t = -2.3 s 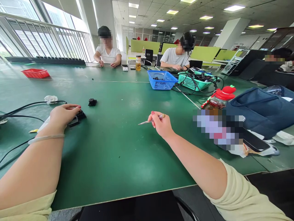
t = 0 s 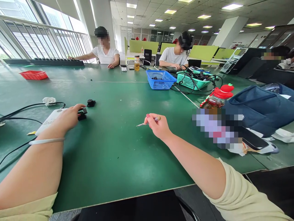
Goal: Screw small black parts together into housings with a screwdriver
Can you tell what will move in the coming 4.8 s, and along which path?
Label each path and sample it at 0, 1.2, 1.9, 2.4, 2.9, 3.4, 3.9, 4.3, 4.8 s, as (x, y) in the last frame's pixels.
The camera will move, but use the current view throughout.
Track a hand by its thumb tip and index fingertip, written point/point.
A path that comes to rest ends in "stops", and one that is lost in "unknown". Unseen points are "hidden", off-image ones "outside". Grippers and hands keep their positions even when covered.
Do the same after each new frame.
small screwdriver: (148, 122) (149, 127) (145, 133) (150, 127) (148, 132) (151, 124) (141, 140) (151, 122) (149, 115)
black plastic housing: (83, 112) (133, 127) stops
square black plastic part: (82, 117) (135, 127) stops
small black insert with metal contacts: hidden (135, 125) (136, 125) (136, 125) (136, 125) (136, 125) (136, 124) (138, 119) (137, 115)
left hand: (77, 115)/(84, 107) (135, 130)/(139, 120) (135, 130)/(134, 125) (135, 130)/(134, 126) (135, 130)/(134, 126) (136, 130)/(134, 126) (134, 130)/(134, 126) (135, 131)/(134, 126) (135, 132)/(135, 125)
right hand: (146, 114)/(147, 127) (144, 122)/(146, 133) (138, 133)/(142, 138) (143, 124)/(146, 134) (139, 130)/(146, 138) (147, 116)/(149, 131) (134, 140)/(142, 141) (147, 117)/(148, 127) (145, 117)/(144, 117)

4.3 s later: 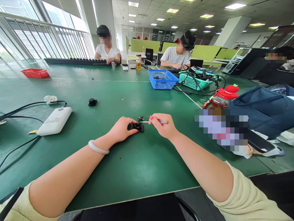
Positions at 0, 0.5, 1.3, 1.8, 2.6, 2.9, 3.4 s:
small screwdriver: (154, 122) (152, 115) (151, 124) (148, 128) (149, 124) (148, 123) (150, 116)
black plastic housing: (134, 128) (133, 128) (133, 127) (132, 127) (132, 126) (134, 124) (123, 121)
square black plastic part: (138, 127) (138, 127) (138, 127) (137, 127) (137, 126) (137, 124) (82, 115)
left hand: (138, 130)/(137, 126) (138, 132)/(137, 125) (138, 131)/(138, 125) (138, 130)/(137, 125) (138, 130)/(137, 124) (137, 127)/(136, 118) (125, 123)/(124, 118)
right hand: (151, 117)/(151, 127) (148, 116)/(146, 117) (145, 119)/(147, 130) (140, 124)/(145, 135) (145, 119)/(145, 129) (144, 120)/(143, 128) (147, 114)/(145, 117)

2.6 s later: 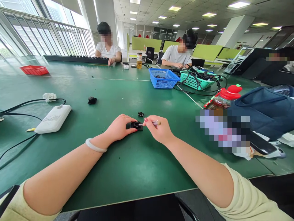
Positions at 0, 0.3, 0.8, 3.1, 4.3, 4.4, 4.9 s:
small screwdriver: (150, 123) (148, 123) (151, 116) (157, 118) (156, 119) stops
black plastic housing: (132, 126) (134, 123) (123, 121) (72, 118) (72, 119) (72, 119) (72, 106)
square black plastic part: (137, 126) (137, 124) (82, 113) stops
left hand: (138, 129)/(137, 123) (137, 126)/(137, 117) (125, 122)/(124, 117) (74, 103)/(76, 104) (77, 106)/(75, 104) (76, 105)/(73, 104) (75, 111)/(70, 110)
right hand: (146, 118)/(145, 129) (144, 119)/(143, 128) (148, 113)/(146, 117) (159, 109)/(151, 121) (156, 110)/(150, 123) stops

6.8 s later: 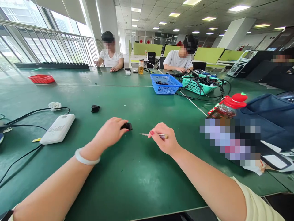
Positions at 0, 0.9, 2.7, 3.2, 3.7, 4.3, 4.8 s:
small screwdriver: (154, 135) (147, 143) (147, 145) (149, 142) (151, 140) (152, 141) (151, 143)
black plastic housing: (127, 126) (132, 134) (133, 135) stops
left hand: (127, 128)/(128, 123) (136, 137)/(138, 126) unknown
right hand: (151, 130)/(150, 140) (144, 142)/(143, 147) (142, 143)/(143, 149) (144, 140)/(144, 146) (147, 136)/(146, 144) (148, 137)/(147, 145) (146, 140)/(147, 148)

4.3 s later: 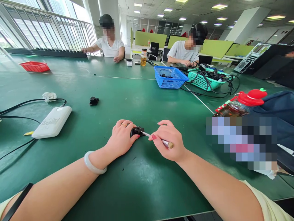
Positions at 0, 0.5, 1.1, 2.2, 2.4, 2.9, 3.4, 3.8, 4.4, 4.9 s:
small screwdriver: (158, 139) (156, 141) (154, 148) (162, 126) (162, 125) (161, 126) (159, 132) (155, 146) (151, 150) (156, 138)
right hand: (154, 134)/(152, 143) (151, 138)/(152, 147) (146, 145)/(147, 151) (163, 113)/(162, 126) (163, 113)/(163, 124) (163, 114)/(163, 127) (158, 121)/(156, 135) (150, 144)/(152, 151) (143, 148)/(149, 154) (150, 135)/(153, 141)

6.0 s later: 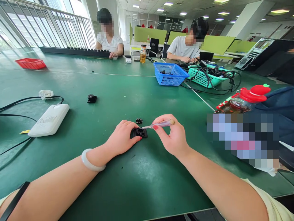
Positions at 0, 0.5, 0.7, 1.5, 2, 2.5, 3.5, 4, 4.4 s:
small screwdriver: (158, 125) (156, 128) (159, 126) (154, 127) (158, 124) (158, 119) (160, 122) (161, 119) (161, 119)
black plastic housing: (139, 133) (138, 134) (139, 134) (139, 134) (139, 130) (129, 121) (139, 129) (139, 129) (93, 109)
left hand: (140, 137)/(138, 131) (142, 138)/(139, 132) (143, 139)/(139, 131) (142, 139)/(142, 126) (140, 131)/(142, 123) (130, 127)/(130, 120) (142, 130)/(145, 124) (141, 130)/(143, 127) (96, 112)/(95, 110)
right hand: (154, 125)/(157, 125) (154, 128)/(154, 121) (153, 127)/(158, 121) (151, 128)/(150, 126) (154, 124)/(156, 124) (157, 120)/(158, 120) (158, 121)/(157, 122) (160, 119)/(159, 120) (160, 119)/(158, 120)

